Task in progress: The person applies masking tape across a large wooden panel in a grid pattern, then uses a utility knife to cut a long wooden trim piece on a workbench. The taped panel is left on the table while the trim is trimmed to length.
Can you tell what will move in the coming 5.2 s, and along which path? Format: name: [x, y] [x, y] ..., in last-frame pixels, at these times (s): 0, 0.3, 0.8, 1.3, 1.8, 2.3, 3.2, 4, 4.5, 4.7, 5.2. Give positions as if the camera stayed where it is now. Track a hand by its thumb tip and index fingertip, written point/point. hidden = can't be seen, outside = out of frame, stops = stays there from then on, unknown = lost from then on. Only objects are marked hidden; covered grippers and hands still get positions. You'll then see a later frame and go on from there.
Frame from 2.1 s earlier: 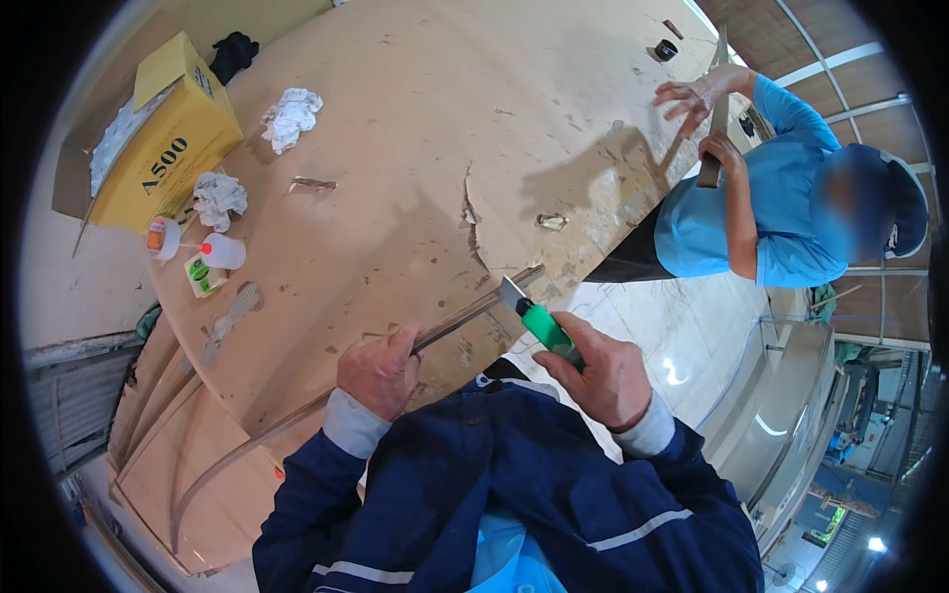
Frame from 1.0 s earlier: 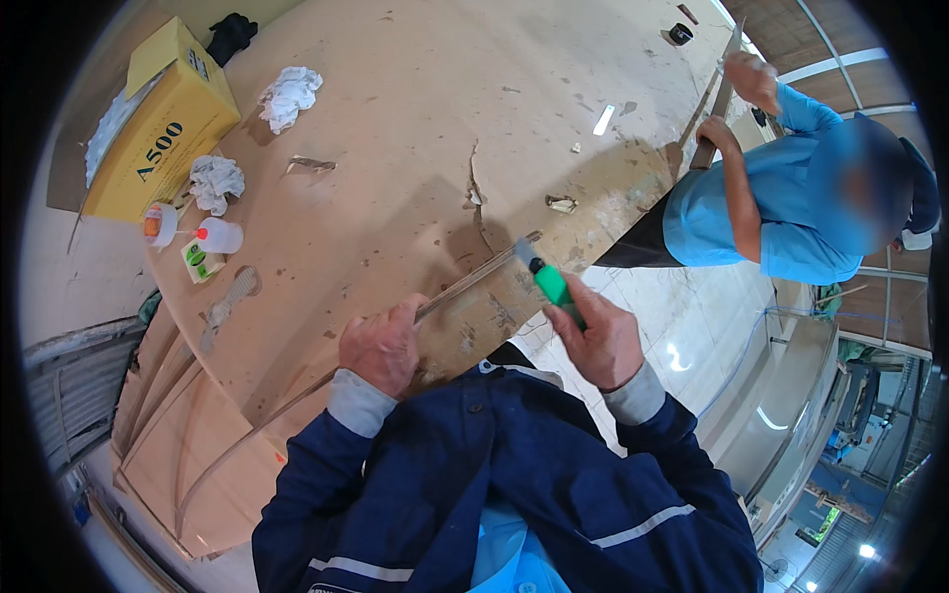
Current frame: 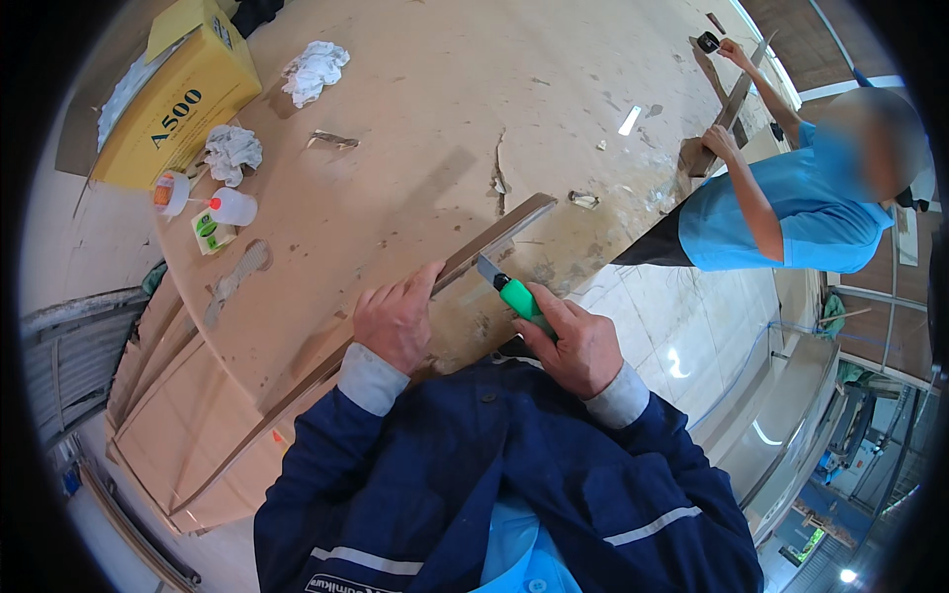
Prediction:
long brown wooden trim strip: [329, 366] [333, 365] [333, 364] [333, 364] [334, 363] [334, 366] [331, 362] [335, 363] [330, 367] [296, 389] [310, 375]
green utility knife: [517, 296] [526, 290] [532, 290] [525, 293] [616, 245] [593, 249] [527, 287] [595, 241] [569, 207] [573, 194] [582, 166]
left hand: [419, 299]/[439, 265] [424, 306]/[443, 270] [428, 306]/[446, 271] [424, 303]/[443, 273] [428, 308]/[445, 275] [422, 305]/[445, 277] [424, 306]/[443, 271] [424, 304]/[446, 275] [436, 305]/[435, 281] [392, 336]/[385, 310] [334, 386]/[311, 352]
right hand: [524, 329]/[533, 286] [530, 320]/[538, 279] [546, 310]/[555, 274] [535, 322]/[540, 283] [607, 277]/[614, 246] [588, 282]/[594, 252] [533, 313]/[538, 266] [588, 264]/[601, 227] [543, 200]/[546, 203] [546, 190]/[544, 194] [551, 158]/[546, 142]

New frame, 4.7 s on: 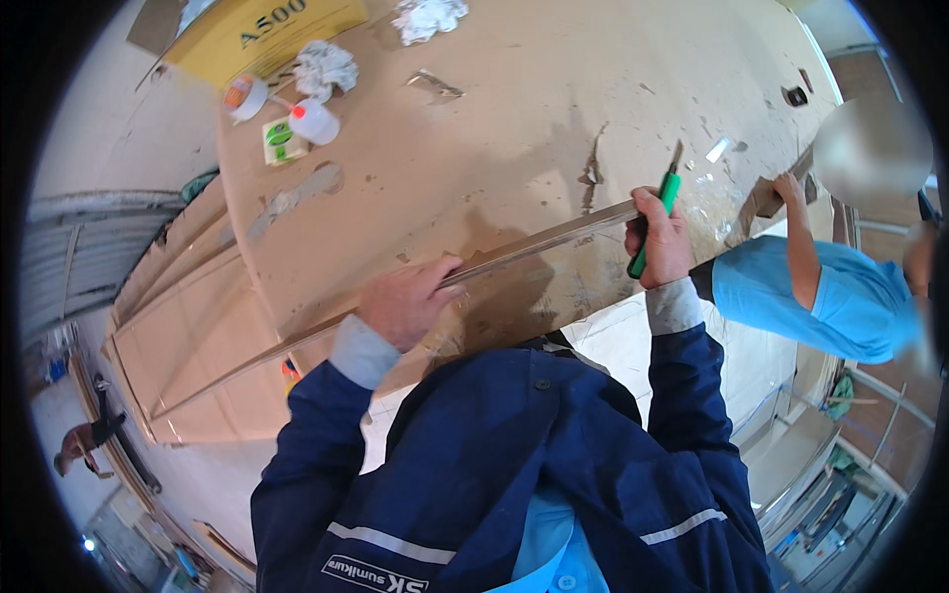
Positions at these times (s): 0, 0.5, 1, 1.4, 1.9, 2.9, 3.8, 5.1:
long brown wooden trim strip: [338, 322] [355, 312] [393, 319] [432, 309] [596, 235] [560, 227] [561, 225] [580, 237]
green utility knife: [664, 202] [684, 178] [712, 203] [690, 232] [670, 275] [619, 246] [603, 212] [648, 290]
left hand: [453, 292]/[453, 264] [375, 329]/[360, 288] [374, 342]/[368, 315] [420, 332]/[409, 294] [588, 263]/[581, 215] [561, 265]/[557, 229] [560, 260]/[563, 223] [576, 245]/[596, 217]
right hand: [642, 190]/[636, 194] [660, 161]/[654, 145] [689, 182]/[681, 177] [667, 215]/[658, 220] [650, 264]/[653, 275] [609, 226]/[622, 234] [599, 199]/[606, 210] [640, 312]/[649, 271]

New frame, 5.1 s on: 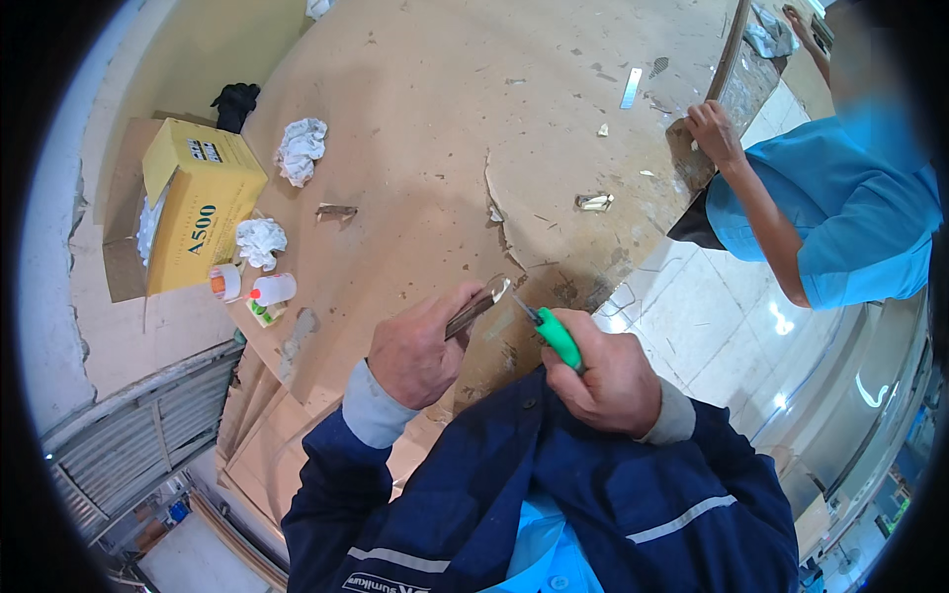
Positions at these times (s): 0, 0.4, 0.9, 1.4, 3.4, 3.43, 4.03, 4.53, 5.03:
long brown wooden trim strip: [466, 314] [483, 291] [485, 292] [457, 265] [428, 260] [424, 261] [418, 291] [385, 359] [333, 422]
green utility knife: [555, 335] [544, 310] [583, 273] [526, 232] [583, 330] [581, 332] [583, 368] [582, 373] [499, 210]
left hand: [466, 322]/[474, 286] [490, 301]/[487, 263] [506, 298]/[500, 296] [487, 285]/[481, 296] [460, 275]/[436, 208] [456, 269]/[429, 206] [441, 232]/[445, 221] [430, 312]/[431, 255] [396, 376]/[367, 342]
right hand: [553, 361]/[548, 315] [548, 336]/[551, 305] [566, 296]/[564, 288] [492, 269]/[495, 235] [575, 345]/[585, 329] [570, 350]/[580, 333] [572, 387]/[580, 370] [555, 387]/[566, 362] [459, 246]/[486, 209]

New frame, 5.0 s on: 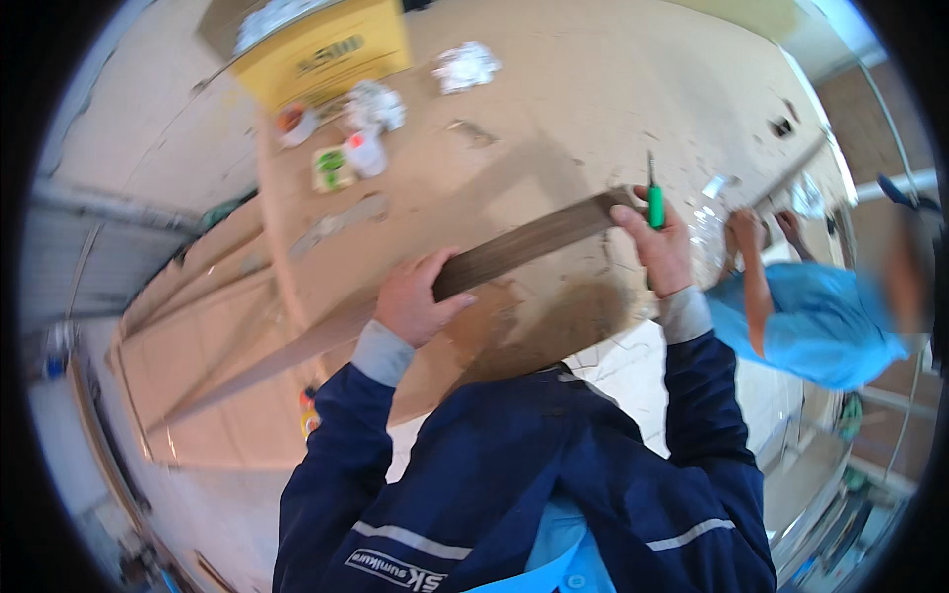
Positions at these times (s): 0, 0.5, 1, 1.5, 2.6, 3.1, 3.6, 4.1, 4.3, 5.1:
long brown wooden trim strip: [363, 317] [349, 322] [343, 305] [435, 241] [438, 228] [430, 238] [426, 210] [462, 207] [468, 218] [475, 201]
green utility knife: [654, 202] [682, 185] [730, 143] [651, 347] [648, 380] [653, 371] [646, 376] [646, 396] [644, 392] [534, 197]
left hand: [466, 299]/[453, 252] [361, 340]/[327, 316] [337, 332]/[309, 303] [370, 303]/[349, 269] [413, 266]/[394, 230] [400, 276]/[384, 243] [400, 236]/[397, 225] [450, 220]/[438, 230] [459, 233]/[439, 234] [450, 218]/[429, 242]
right hand: [621, 208]/[631, 199] [668, 142]/[670, 164] [706, 121]/[703, 134] [652, 362]/[649, 351] [641, 398]/[639, 379] [647, 391]/[645, 373] [646, 388]/[638, 383] [638, 417]/[637, 405] [639, 413]/[637, 404] [501, 192]/[496, 200]

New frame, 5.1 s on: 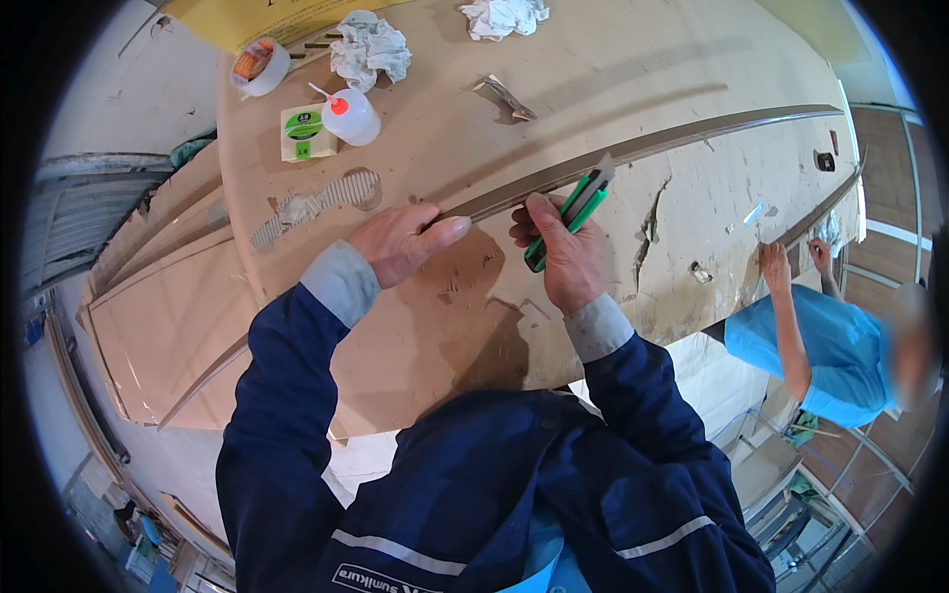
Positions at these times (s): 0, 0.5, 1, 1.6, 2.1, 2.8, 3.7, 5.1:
long brown wooden trim strip: [497, 200] [531, 169] [509, 181] [533, 198] [584, 221] [596, 222] [591, 236] [584, 247]
green utility knife: [575, 209] [628, 182] [682, 133] [660, 179] [683, 194] [685, 211] [646, 259] [632, 282]
left hand: [463, 225]/[429, 239] [514, 205]/[486, 168] [327, 332]/[289, 284] [326, 385]/[305, 358] [347, 416]/[344, 421] [367, 433]/[346, 411] [396, 431]/[377, 404] [428, 391]/[440, 402]
right hand: [536, 197]/[524, 200] [600, 157]/[583, 162] [660, 115]/[654, 120] [640, 157]/[634, 155] [665, 170]/[655, 169] [666, 191]/[662, 182] [626, 240]/[619, 237] [622, 286]/[615, 252]

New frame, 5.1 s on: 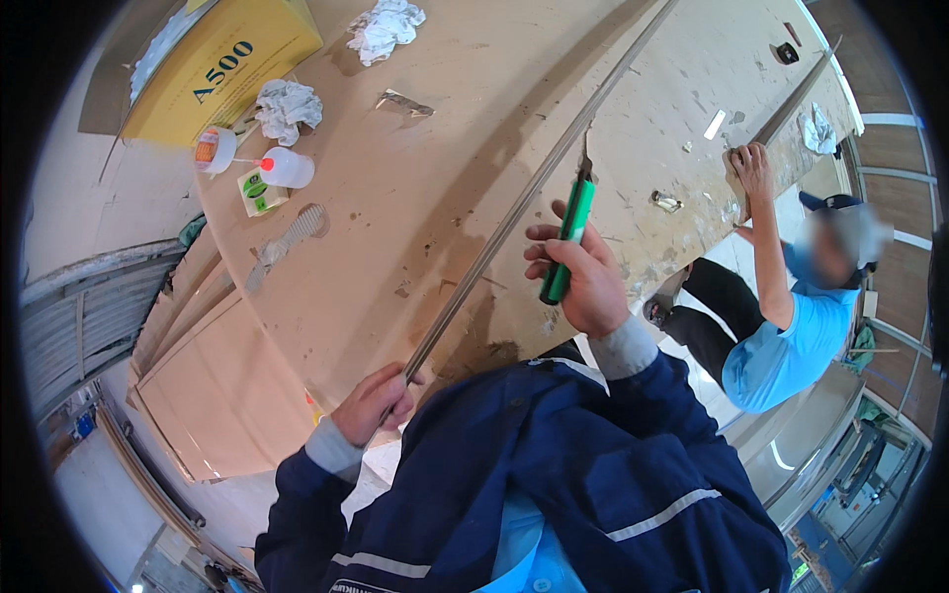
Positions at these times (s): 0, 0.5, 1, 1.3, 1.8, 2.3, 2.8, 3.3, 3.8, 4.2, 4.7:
long brown wooden trim strip: [519, 211] [483, 210] [494, 196] [466, 220] [420, 270] [395, 273] [385, 308] [416, 370] [448, 378] [425, 405] [408, 414]
green utility knife: [571, 230] [630, 334] [652, 378] [643, 399] [656, 412] [648, 437] hidden hidden hidden hidden hidden
left hand: [398, 377]/[420, 388] [415, 265]/[450, 280] [434, 264]/[441, 262] [378, 293]/[373, 274] [349, 397]/[319, 382] [337, 426]/[312, 413] [326, 470]/[299, 460] [352, 486]/[336, 476] [365, 513]/[359, 503] stops
right hand: [557, 235]/[549, 206] [628, 349]/[627, 317] [644, 403]/[647, 364] [636, 421]/[646, 383] [657, 432]/[655, 400] [662, 419]/[660, 405] [591, 443]/[593, 433] [577, 457]/[581, 455] [453, 389]/[440, 410] [417, 421]/[424, 428] [396, 448]/[399, 456]

